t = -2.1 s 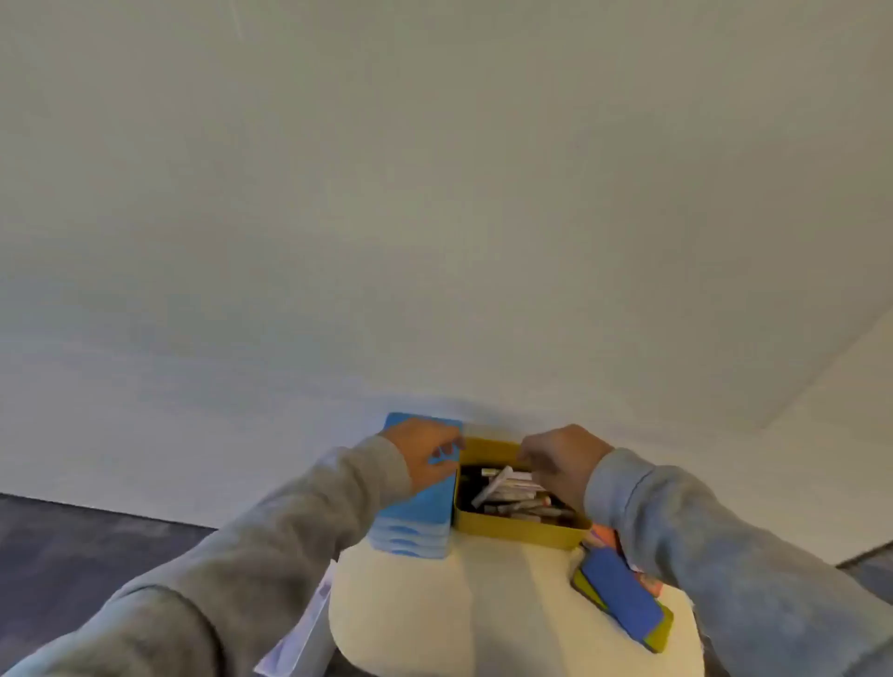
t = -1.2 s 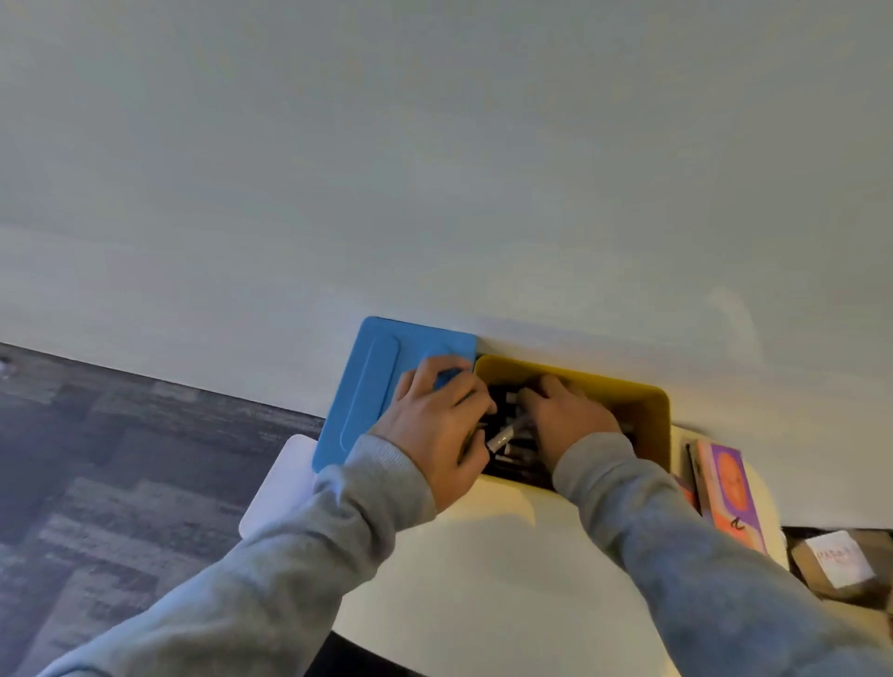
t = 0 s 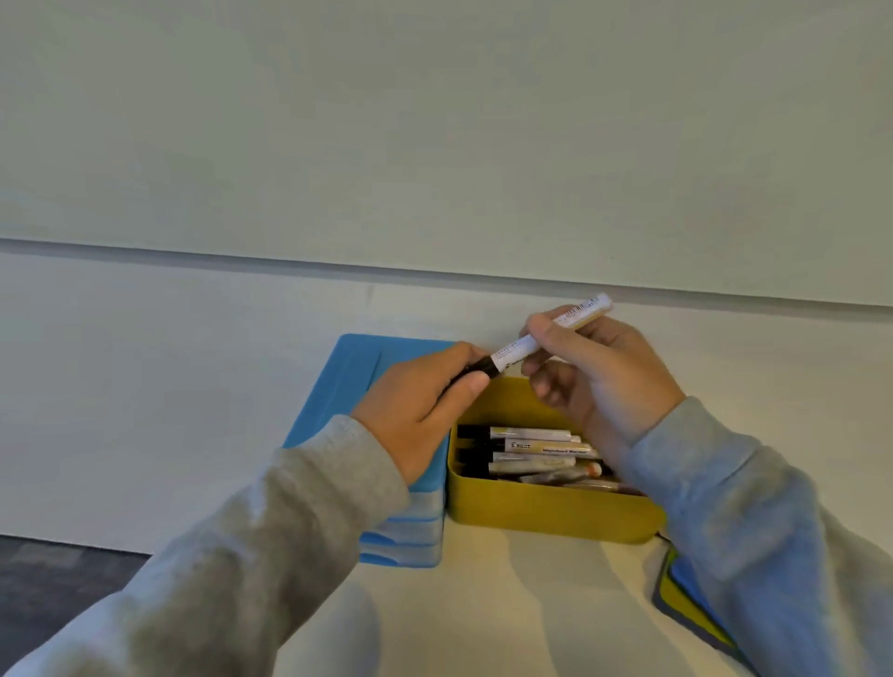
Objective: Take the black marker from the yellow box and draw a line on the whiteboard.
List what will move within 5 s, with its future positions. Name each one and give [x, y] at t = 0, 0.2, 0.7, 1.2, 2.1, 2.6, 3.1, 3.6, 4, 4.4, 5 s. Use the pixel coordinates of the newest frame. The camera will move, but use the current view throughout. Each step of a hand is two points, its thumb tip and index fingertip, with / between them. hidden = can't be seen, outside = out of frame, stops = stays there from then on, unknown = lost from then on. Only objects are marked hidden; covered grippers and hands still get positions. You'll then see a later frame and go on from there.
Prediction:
white marker with black tip: [541, 336] [554, 345] outside outside outside outside outside outside outside [735, 346] [582, 432]
black marker cap: [479, 371] [491, 380] [466, 138] outside outside outside outside outside outside [537, 392] [457, 455]
left hand: [483, 376]/[498, 385] [502, 379]/[485, 407] [461, 144]/[453, 250] outside outside outside outside outside [581, 33]/outside [521, 399]/[534, 314] [435, 452]/[448, 437]
right hand: [527, 324]/[522, 339] [534, 326]/[522, 356] outside outside outside outside outside outside outside [683, 342]/[767, 255] [594, 399]/[601, 378]

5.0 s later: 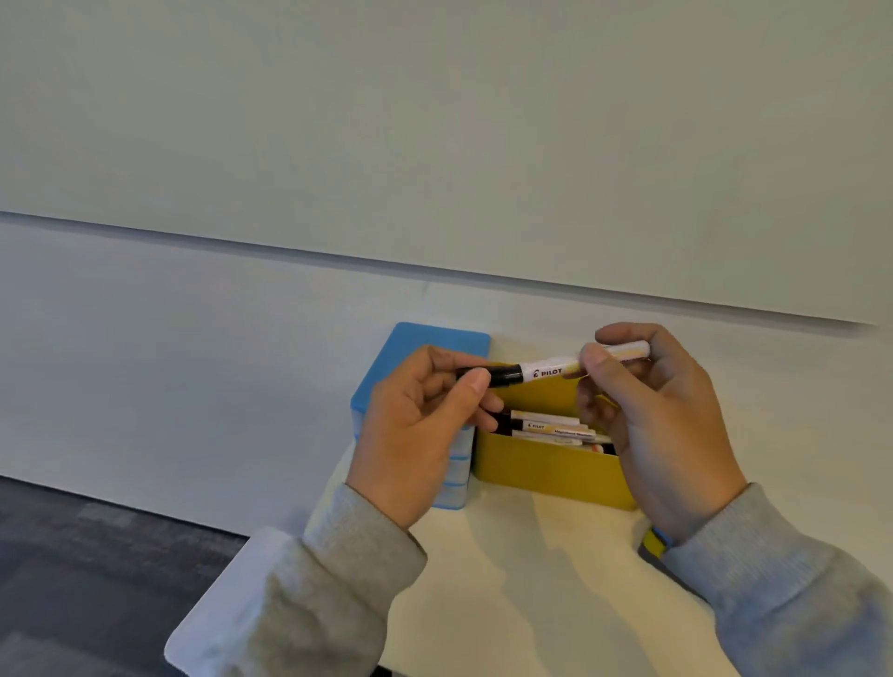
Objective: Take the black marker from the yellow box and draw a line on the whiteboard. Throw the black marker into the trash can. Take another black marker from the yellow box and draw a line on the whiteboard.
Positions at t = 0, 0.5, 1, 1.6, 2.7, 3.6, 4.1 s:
white marker with black tip: [572, 366] [554, 382] [315, 391] [268, 624] hidden hidden hidden
black marker cap: [491, 375] [487, 377] [243, 358] [285, 607] hidden hidden hidden
left hand: [476, 377]/[485, 371] [484, 368]/[491, 368] [273, 361]/[301, 371] [272, 621]/[277, 624] [267, 518]/[280, 503] [521, 375]/[526, 380] [524, 375]/[529, 379]
right hand: [584, 352]/[589, 339] [561, 365]/[565, 385] [419, 451]/[416, 448] [327, 542]/[319, 522] [330, 534]/[320, 521] [536, 424]/[540, 421] [537, 448]/[542, 434]

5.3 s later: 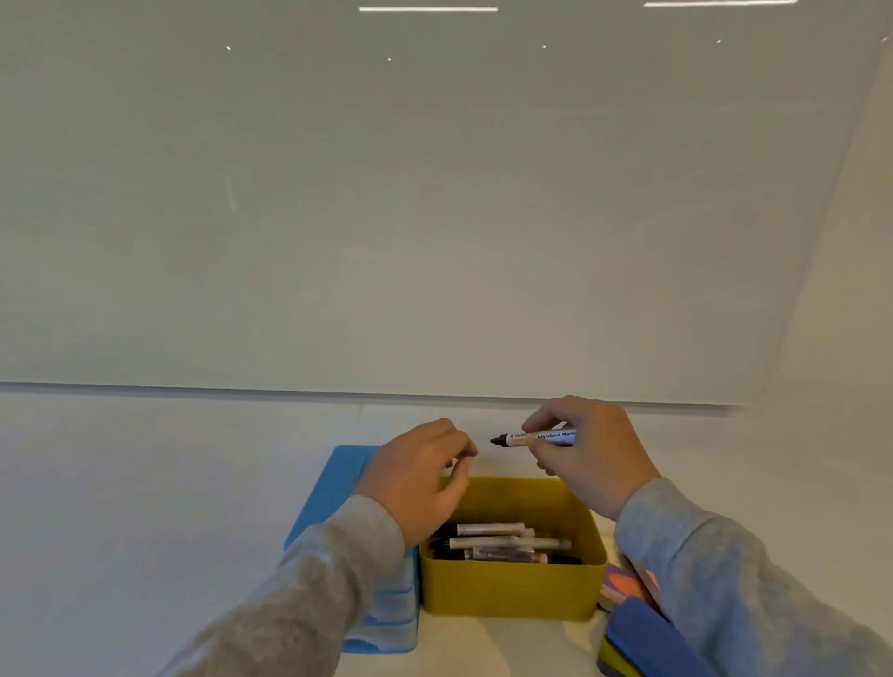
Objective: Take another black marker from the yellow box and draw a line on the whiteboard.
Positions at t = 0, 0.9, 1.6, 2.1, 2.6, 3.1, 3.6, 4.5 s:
uncapped black marker with yellow label: [544, 438] [559, 160] [581, 142] [562, 189] [628, 126] [591, 217] [658, 158] [588, 264]
left hand: [468, 457]/[476, 454] [480, 230]/[470, 147] [477, 235]/[468, 153] [475, 243]/[467, 160] [474, 247]/[467, 165] [473, 248]/[465, 166] [474, 249]/[467, 167] [473, 259]/[466, 176]
right hand: [535, 442]/[526, 437] [552, 158]/[545, 149] [563, 136]/[556, 128] [541, 179]/[537, 174] [603, 117]/[594, 115] [570, 206]/[567, 208] [633, 146]/[627, 147] [566, 250]/[564, 252]

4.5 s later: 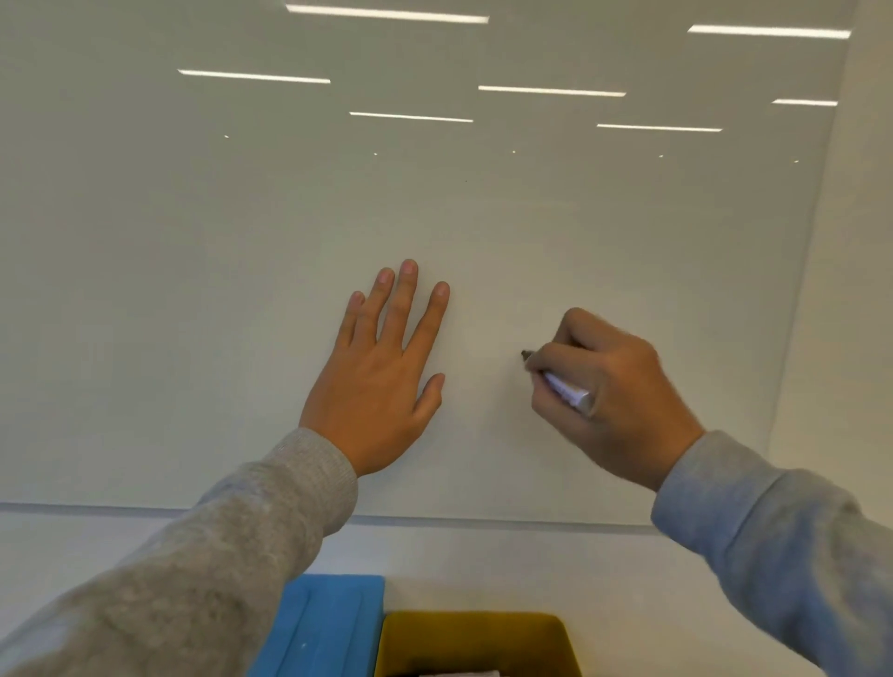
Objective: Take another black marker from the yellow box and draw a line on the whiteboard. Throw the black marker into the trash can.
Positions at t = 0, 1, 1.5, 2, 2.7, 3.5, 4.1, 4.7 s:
uncapped black marker with yellow label: [561, 385] [497, 522] [369, 664] outside outside hidden hidden hidden
left hand: [439, 369]/[431, 287] [446, 563]/[460, 534] [354, 645]/[373, 661] outside outside outside outside outside
right hand: [537, 369]/[534, 371] [522, 531]/[513, 513] outside outside outside outside outside outside

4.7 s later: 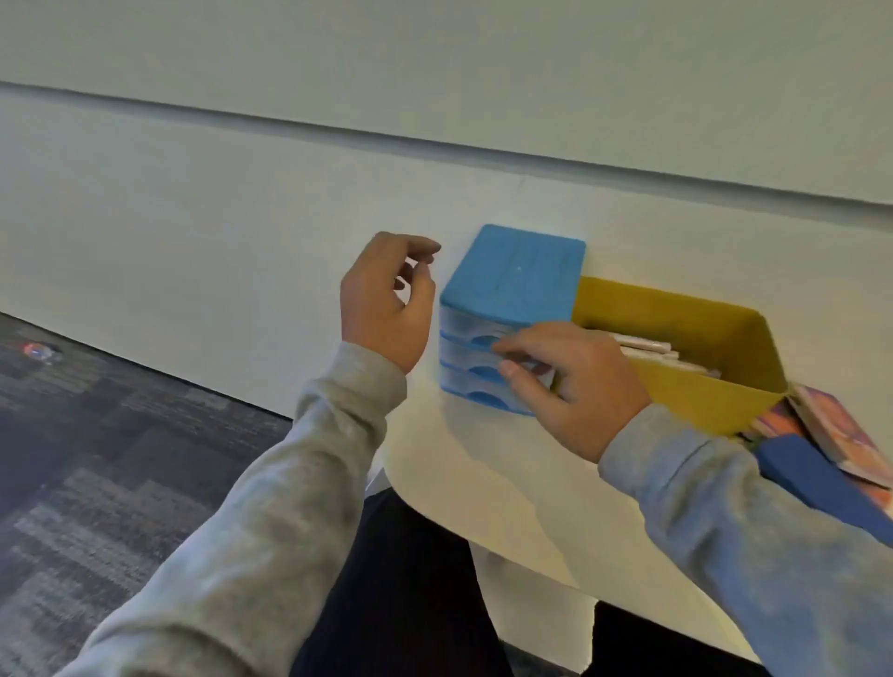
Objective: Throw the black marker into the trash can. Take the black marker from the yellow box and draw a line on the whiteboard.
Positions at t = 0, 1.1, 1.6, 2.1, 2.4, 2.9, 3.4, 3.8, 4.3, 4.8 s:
uncapped black marker with plain white barrel: hidden [619, 346] [631, 326] [703, 270] [714, 271] [848, 111] outside outside outside outside
left hand: [412, 269]/[432, 254] [628, 270]/[631, 277] [625, 268]/[631, 274] [641, 260]/[640, 244] [647, 262]/[641, 255] [745, 66]/[770, 31] outside outside outside outside
right hand: [506, 360]/[497, 355] [625, 360]/[634, 348] [644, 330]/[644, 329] [725, 284]/[713, 289] [749, 281]/[732, 286] [879, 50]/[866, 81] outside outside outside outside

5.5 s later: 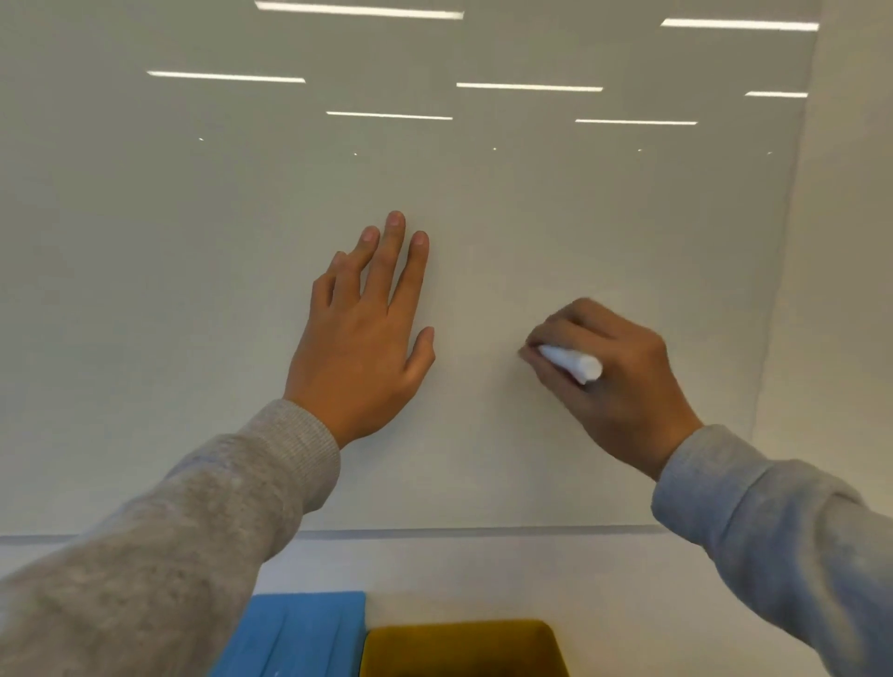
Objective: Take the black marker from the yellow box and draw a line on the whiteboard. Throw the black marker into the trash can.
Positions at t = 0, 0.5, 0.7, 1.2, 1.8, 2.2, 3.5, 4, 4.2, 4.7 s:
uncapped black marker with plain white barrel: [564, 359] [630, 343] [619, 375] [620, 352] [462, 551] [422, 623] outside outside hidden hidden
left hand: [427, 325]/[410, 238] [426, 330]/[411, 242] [425, 332]/[410, 245] [431, 356]/[430, 285] [444, 551]/[471, 546] [418, 614]/[428, 612] outside outside outside outside
right hand: [533, 340]/[536, 343] [592, 331]/[594, 337] [588, 370]/[595, 380] [576, 362]/[634, 281] [487, 556]/[476, 544] [461, 649]/[444, 630] outside outside outside outside

